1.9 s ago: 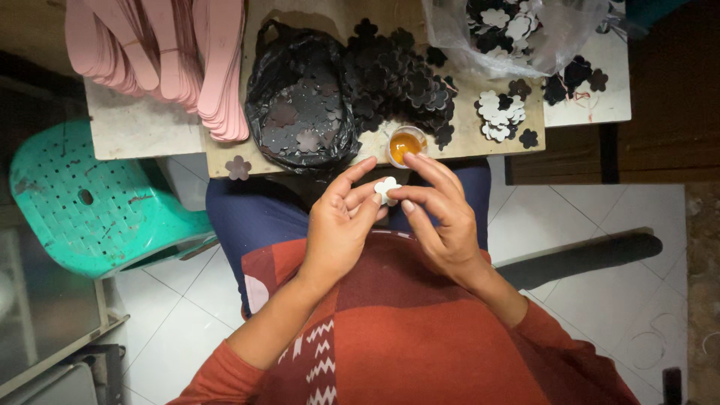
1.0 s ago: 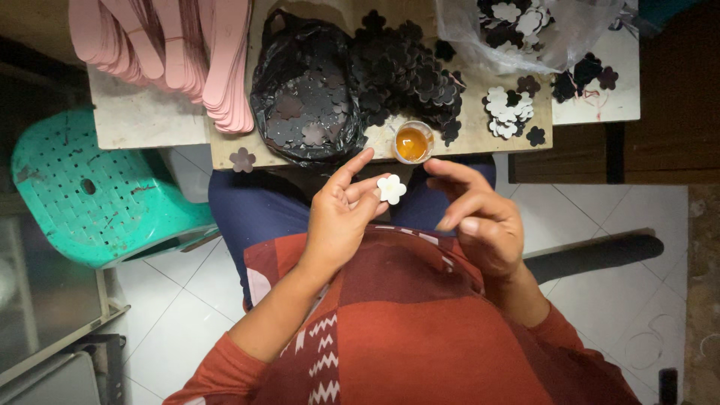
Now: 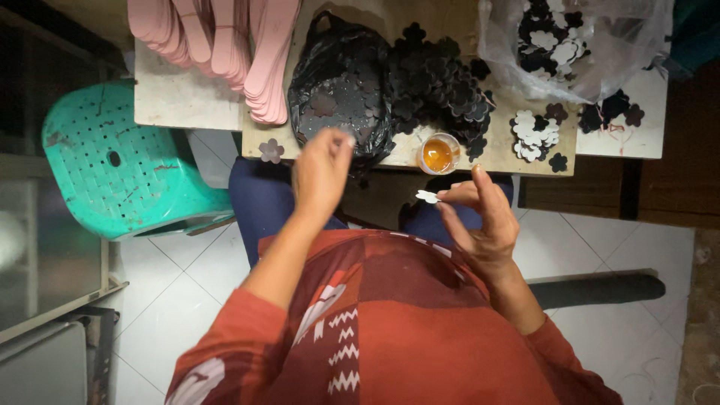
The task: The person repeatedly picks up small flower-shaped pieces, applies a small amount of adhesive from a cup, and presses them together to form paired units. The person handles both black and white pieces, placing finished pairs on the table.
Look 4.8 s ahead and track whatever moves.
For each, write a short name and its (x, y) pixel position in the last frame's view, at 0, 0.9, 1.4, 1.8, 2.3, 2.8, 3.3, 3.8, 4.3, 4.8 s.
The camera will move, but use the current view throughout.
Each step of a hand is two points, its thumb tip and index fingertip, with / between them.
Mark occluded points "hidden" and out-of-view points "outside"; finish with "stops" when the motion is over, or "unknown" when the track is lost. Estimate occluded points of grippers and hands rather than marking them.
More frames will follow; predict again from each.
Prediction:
black-and-white flower cutout: (428, 197) (421, 202) (412, 195) (405, 198) (419, 193) (421, 199) (413, 214) (411, 210) (408, 207) (406, 205)
dark brown flower cutout: hidden (309, 105) (368, 167) (396, 193) (398, 193) (400, 199) (401, 211) (403, 208) stops
left hand: (349, 144)/(343, 141) (318, 99)/(312, 93) (364, 159)/(369, 156) (390, 195)/(388, 190) (395, 195)/(386, 191) (393, 192)/(400, 185) (385, 188)/(399, 179) stops
right hand: (441, 200)/(479, 163) (435, 207)/(467, 166) (428, 202)/(465, 150) (416, 204)/(447, 146) (434, 196)/(465, 146) (438, 199)/(465, 150) (431, 212)/(448, 156) (429, 207)/(450, 158) (426, 205)/(451, 160) (421, 203)/(450, 158)

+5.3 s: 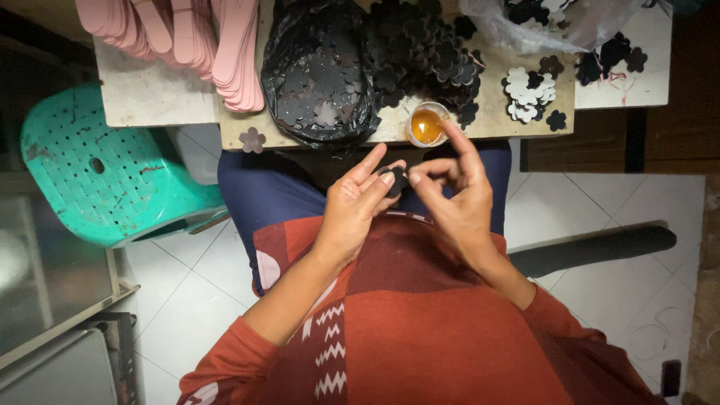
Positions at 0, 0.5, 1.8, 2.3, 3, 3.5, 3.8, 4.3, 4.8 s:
black-and-white flower cutout: (394, 181) (396, 173) (393, 183) (395, 188) (383, 194) (444, 68) hidden hidden hidden
dark brown flower cutout: (393, 181) (396, 175) (393, 184) (395, 189) (383, 195) (444, 69) hidden hidden hidden
left hand: (388, 177)/(383, 146) (390, 180)/(364, 136) (385, 178)/(366, 141) (387, 184)/(372, 147) (386, 205)/(346, 147) (375, 215)/(363, 182) (364, 229)/(356, 202) (390, 232)/(385, 207) (410, 225)/(407, 202)
right hand: (415, 176)/(447, 123) (410, 181)/(435, 130) (420, 173)/(434, 133) (404, 186)/(418, 142) (392, 196)/(394, 151) (438, 78)/(473, 26) (478, 74)/(531, 31) (518, 91)/(569, 52) (527, 126)/(580, 116)

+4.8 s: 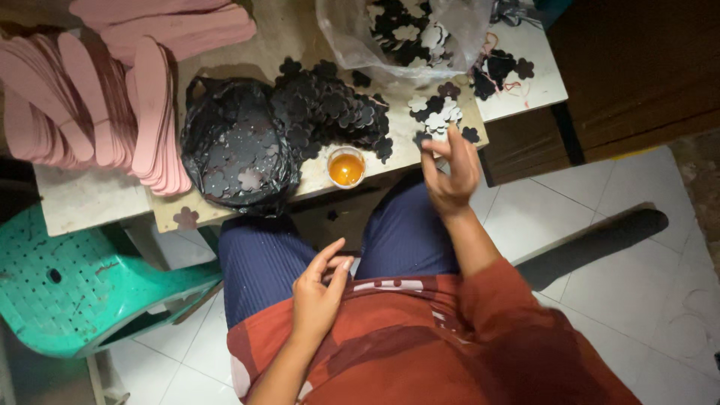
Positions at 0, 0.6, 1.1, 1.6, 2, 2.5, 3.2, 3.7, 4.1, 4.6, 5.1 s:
black-and-white flower cutout: (424, 141) (365, 238) (324, 237) (323, 248) (325, 248) (326, 247) (331, 250) (333, 236) stops
left hand: (347, 262)/(341, 240) (316, 220)/(318, 208) (316, 239)/(317, 221) (314, 251)/(301, 217) (317, 252)/(303, 219) (311, 249)/(299, 218) (322, 247)/(318, 217) (282, 215)/(279, 202) (218, 187)/(207, 172) (213, 171)/(223, 166) (219, 174)/(218, 164)
right hand: (427, 143)/(454, 123) (374, 243)/(415, 185) (373, 229)/(357, 215) (344, 258)/(330, 248) (338, 262)/(322, 249) (367, 242)/(350, 233) (344, 250)/(347, 211) (350, 237)/(358, 195) (348, 243)/(353, 201) stops

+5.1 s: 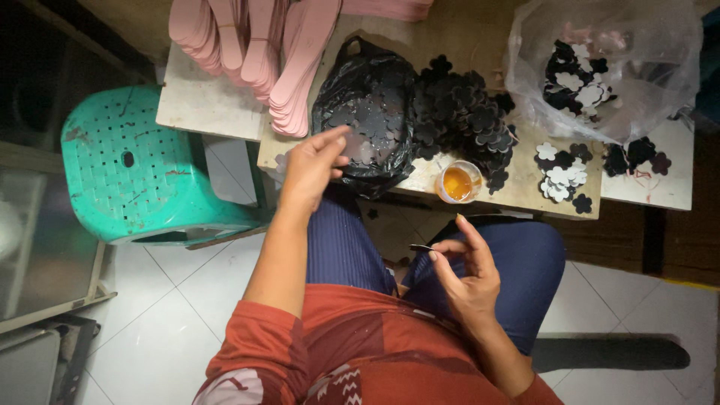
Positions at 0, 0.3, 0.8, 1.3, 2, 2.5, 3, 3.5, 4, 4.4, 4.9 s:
black-and-white flower cutout: (422, 247) (419, 248) (419, 250) (416, 251) (432, 255) (436, 262) (443, 266) (443, 270) (439, 273) (433, 279) (426, 278)
dark brown flower cutout: hidden hidden hidden (337, 146) (361, 156) (401, 252) (412, 258) (411, 264) (416, 264) (419, 278) (418, 275)
left hand: (340, 141)/(340, 130) (371, 126)/(364, 101) (354, 127)/(355, 100) (336, 149)/(335, 140) (351, 152)/(351, 147) (392, 248)/(402, 242) (402, 255)/(410, 243) (408, 262)/(408, 257) (411, 266)/(410, 256) (411, 265)/(424, 256) (403, 253)/(419, 249)
right hand: (433, 255)/(461, 219) (431, 256)/(458, 220) (431, 259)/(457, 223) (429, 258)/(455, 223) (443, 259)/(467, 222) (449, 267)/(473, 229) (456, 273)/(483, 234) (459, 277)/(485, 239) (455, 280)/(480, 238) (449, 283)/(469, 238) (445, 282)/(467, 240)

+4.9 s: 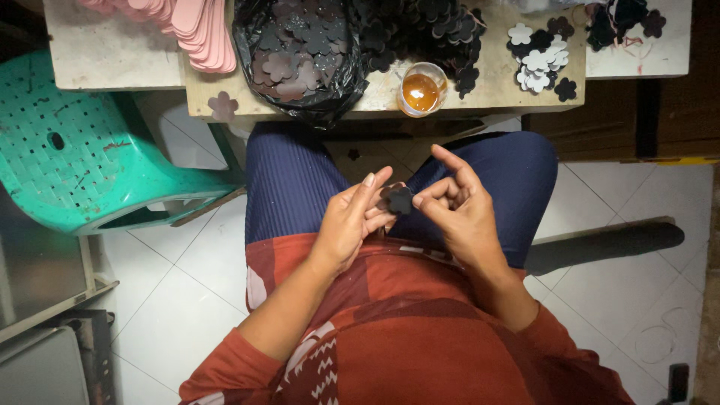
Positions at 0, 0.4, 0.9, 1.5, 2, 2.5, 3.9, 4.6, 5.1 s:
black-and-white flower cutout: (399, 200) (397, 198) (392, 197) (390, 198) (390, 198) (389, 195) (395, 191) (395, 181) (398, 176)
dark brown flower cutout: (390, 199) (391, 197) (390, 197) (389, 199) (389, 199) (389, 196) (395, 193) (395, 182) (398, 177)
left hand: (368, 178)/(389, 172) (366, 177)/(386, 169) (367, 179)/(387, 170) (376, 185)/(386, 169) (389, 195)/(386, 167) (386, 194)/(385, 166) (392, 198)/(386, 162) (386, 184)/(381, 160) (395, 186)/(388, 158)
right hand: (419, 200)/(437, 151) (415, 197)/(437, 151) (411, 196)/(434, 149) (408, 199)/(430, 151) (407, 199)/(430, 151) (409, 195)/(427, 151) (407, 197)/(424, 148) (402, 191)/(422, 140) (412, 182)/(433, 137)

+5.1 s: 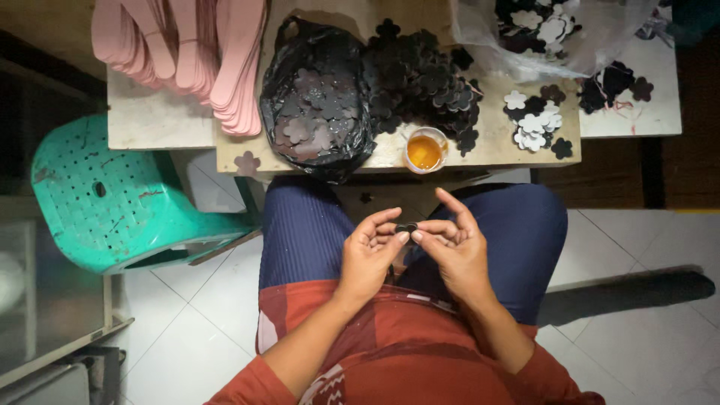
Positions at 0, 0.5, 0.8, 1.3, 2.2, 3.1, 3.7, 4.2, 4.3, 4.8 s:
black-and-white flower cutout: (406, 228) (415, 81) hidden hidden hidden hidden hidden hidden hidden hidden
dark brown flower cutout: (406, 230) (415, 82) hidden hidden hidden hidden hidden hidden hidden hidden
mauve-brown flower cutout: (246, 163) (246, 163) (246, 163) (246, 163) (247, 161) (280, 192) (377, 217) (388, 222) stops
left hand: (403, 238)/(397, 211) (416, 94)/(404, 62) (417, 64)/(393, 17) (420, 68)/(398, 29) (248, 164)/(234, 158) (290, 189)/(280, 183) (360, 217)/(385, 202) (383, 231)/(400, 216) (385, 232)/(396, 211) (390, 232)/(388, 206)
right hand: (419, 235)/(439, 192) (436, 224)/(450, 190) (455, 235)/(452, 206) (453, 232)/(445, 197) (417, 237)/(405, 206) (405, 246)/(389, 219) (427, 262)/(400, 230) (414, 261)/(389, 226) (414, 260)/(390, 226) (412, 255)/(393, 223)

